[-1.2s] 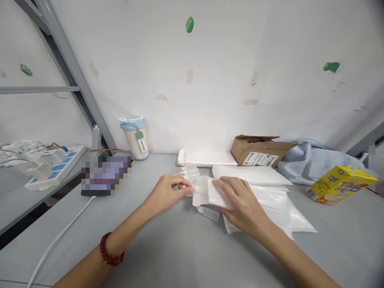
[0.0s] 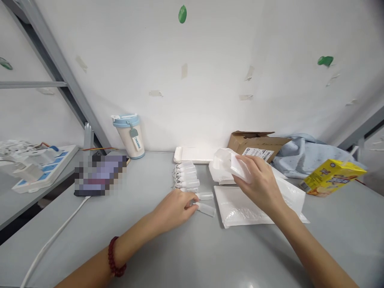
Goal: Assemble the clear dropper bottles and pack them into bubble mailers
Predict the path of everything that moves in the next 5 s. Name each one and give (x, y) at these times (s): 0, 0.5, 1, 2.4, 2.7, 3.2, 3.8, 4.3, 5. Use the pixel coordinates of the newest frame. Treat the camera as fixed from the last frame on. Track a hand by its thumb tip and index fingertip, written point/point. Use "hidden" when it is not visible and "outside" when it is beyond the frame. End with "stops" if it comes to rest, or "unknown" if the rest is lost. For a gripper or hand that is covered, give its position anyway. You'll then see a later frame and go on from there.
white bubble mailer: (264, 182) (265, 186) (247, 194) (252, 185) (258, 181) (255, 181) (239, 200) (238, 194) (231, 199)
clear dropper bottle: (206, 209) (207, 207) (201, 188) hidden hidden hidden hidden hidden hidden
left hand: (197, 206)/(200, 205) (198, 209)/(194, 217) (193, 190)/(190, 197) (193, 187)/(193, 187) (195, 201)/(194, 200) (193, 195)/(191, 202) (197, 197)/(203, 207) (192, 182)/(188, 171) (195, 181)/(184, 200)
right hand: (239, 174)/(236, 159) (237, 177)/(232, 164) (228, 191)/(215, 179) (233, 183)/(222, 170) (237, 177)/(230, 163) (234, 180)/(225, 167) (222, 200)/(204, 189) (224, 193)/(209, 181) (219, 198)/(203, 187)

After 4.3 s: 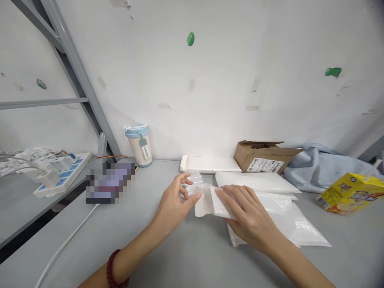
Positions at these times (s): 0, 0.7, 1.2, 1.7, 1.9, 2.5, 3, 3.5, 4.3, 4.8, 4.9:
white bubble mailer: (247, 208) (239, 215) (242, 212) (266, 211) (300, 219) (313, 232) (307, 227) stops
white bubble mailer: (209, 162) (209, 162) (209, 162) (209, 162) (209, 162) (209, 162) (209, 162) (210, 161) (212, 158) (221, 174) (222, 174)
left hand: (199, 193)/(195, 181) (202, 192)/(191, 211) (202, 211)/(216, 200) (208, 209)/(214, 213) (225, 213)/(218, 228) (244, 210)/(234, 224) (217, 183)/(214, 194) unknown
right hand: (232, 206)/(216, 192) (227, 212)/(210, 199) (230, 210)/(215, 203) (230, 209)/(222, 204) (243, 201)/(233, 202) (240, 191)/(241, 196) (235, 189)/(235, 191) (235, 191)/(235, 197) (235, 189)/(235, 195) (239, 188)/(229, 184) (242, 187)/(230, 184)

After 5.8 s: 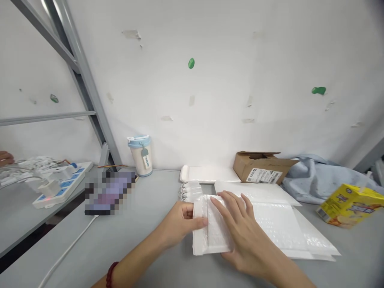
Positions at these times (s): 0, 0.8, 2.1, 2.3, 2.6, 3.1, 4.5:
white bubble mailer: (249, 227) (265, 221) (269, 226) (262, 228) (262, 225) (260, 227) (267, 224)
clear dropper bottle: hidden (194, 192) (201, 207) (198, 205) (197, 202) (201, 203) hidden
left hand: (212, 222)/(214, 222) (186, 190)/(183, 202) (189, 192)/(189, 197) (189, 192)/(191, 197) (189, 192)/(190, 196) (196, 200)/(199, 202) (183, 193)/(182, 199)
right hand: (221, 240)/(210, 203) (235, 211)/(229, 191) (232, 214)/(224, 198) (231, 220)/(220, 202) (230, 221)/(220, 201) (229, 224)/(216, 205) (232, 215)/(223, 199)

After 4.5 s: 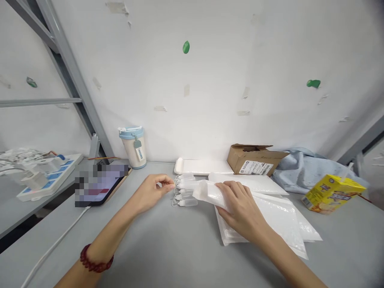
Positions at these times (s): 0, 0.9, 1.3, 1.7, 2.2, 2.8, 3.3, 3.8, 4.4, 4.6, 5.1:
white bubble mailer: (255, 210) (252, 211) (256, 210) (256, 210) (256, 210) (252, 210) (252, 212) (254, 216) (250, 217) (247, 216) (234, 216)
clear dropper bottle: hidden hidden (187, 191) (187, 191) (187, 188) (195, 191) (200, 196) (203, 203) (209, 215) hidden hidden
left hand: (176, 183)/(175, 190) (177, 181)/(179, 182) (177, 186)/(176, 192) (179, 189)/(179, 192) (177, 187)/(176, 191) (186, 186)/(185, 191) (193, 193)/(194, 197) (198, 202)/(205, 198) (205, 216)/(203, 212) (210, 224)/(203, 222) (199, 203)/(191, 215)
right hand: (223, 203)/(216, 188) (223, 205)/(215, 189) (224, 202)/(217, 187) (224, 201)/(216, 187) (223, 201)/(217, 186) (222, 203)/(214, 189) (222, 206)/(212, 194) (221, 209)/(209, 202) (220, 222)/(207, 196) (220, 230)/(201, 203) (222, 232)/(201, 198)

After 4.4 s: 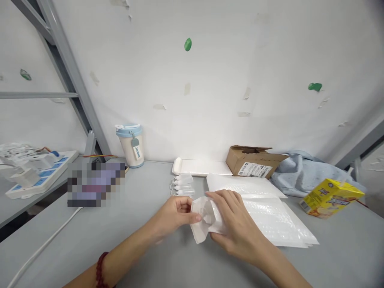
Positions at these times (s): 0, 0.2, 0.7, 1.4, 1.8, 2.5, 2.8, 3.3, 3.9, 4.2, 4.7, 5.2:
white bubble mailer: (249, 221) (246, 220) (232, 219) (233, 215) (233, 219) (230, 207) (237, 204) (242, 201) (252, 180) (265, 171) (247, 181) (244, 181)
left hand: (203, 219)/(202, 214) (208, 226)/(201, 225) (197, 205)/(189, 217) (214, 236)/(206, 251) (212, 227)/(199, 254) (205, 206)/(203, 242) (208, 233)/(210, 219) (198, 220)/(202, 230) (218, 200)/(214, 213) (231, 173)/(224, 187) (227, 179)/(221, 188) (201, 166)/(200, 170)
right hand: (218, 225)/(205, 197) (218, 233)/(200, 205) (220, 235)/(199, 199) (219, 235)/(202, 215) (217, 248)/(195, 218) (221, 220)/(202, 205) (224, 219)/(209, 220) (214, 221)/(211, 222) (227, 199)/(227, 193) (252, 181)/(250, 170) (240, 181)/(240, 177) (232, 189)/(237, 179)

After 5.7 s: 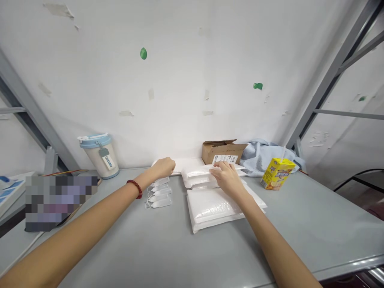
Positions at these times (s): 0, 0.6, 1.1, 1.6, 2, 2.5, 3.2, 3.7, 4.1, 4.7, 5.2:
white bubble mailer: (179, 165) (180, 157) (179, 179) (178, 185) (191, 198) (196, 193) (206, 186) (207, 187) (208, 188) (207, 188) (203, 198)
clear dropper bottle: hidden hidden hidden hidden hidden hidden (159, 180) (159, 180) (160, 181) (154, 193) (157, 191)
left hand: (175, 172)/(175, 168) (171, 155)/(171, 157) (167, 200)/(175, 201) (143, 181)/(152, 189) (167, 213)/(166, 219) (159, 195)/(158, 207) (150, 207)/(152, 211) (149, 195)/(149, 202) (151, 183)/(152, 183) (144, 182)/(145, 185) (147, 188)/(144, 195)
right hand: (215, 172)/(211, 174) (219, 174)/(216, 180) (195, 188)/(190, 188) (196, 192)/(189, 197) (184, 222)/(170, 190) (192, 204)/(180, 183) (202, 190)/(190, 177) (202, 191)/(191, 178) (200, 191)/(189, 179) (200, 192)/(188, 180) (195, 197)/(184, 184)

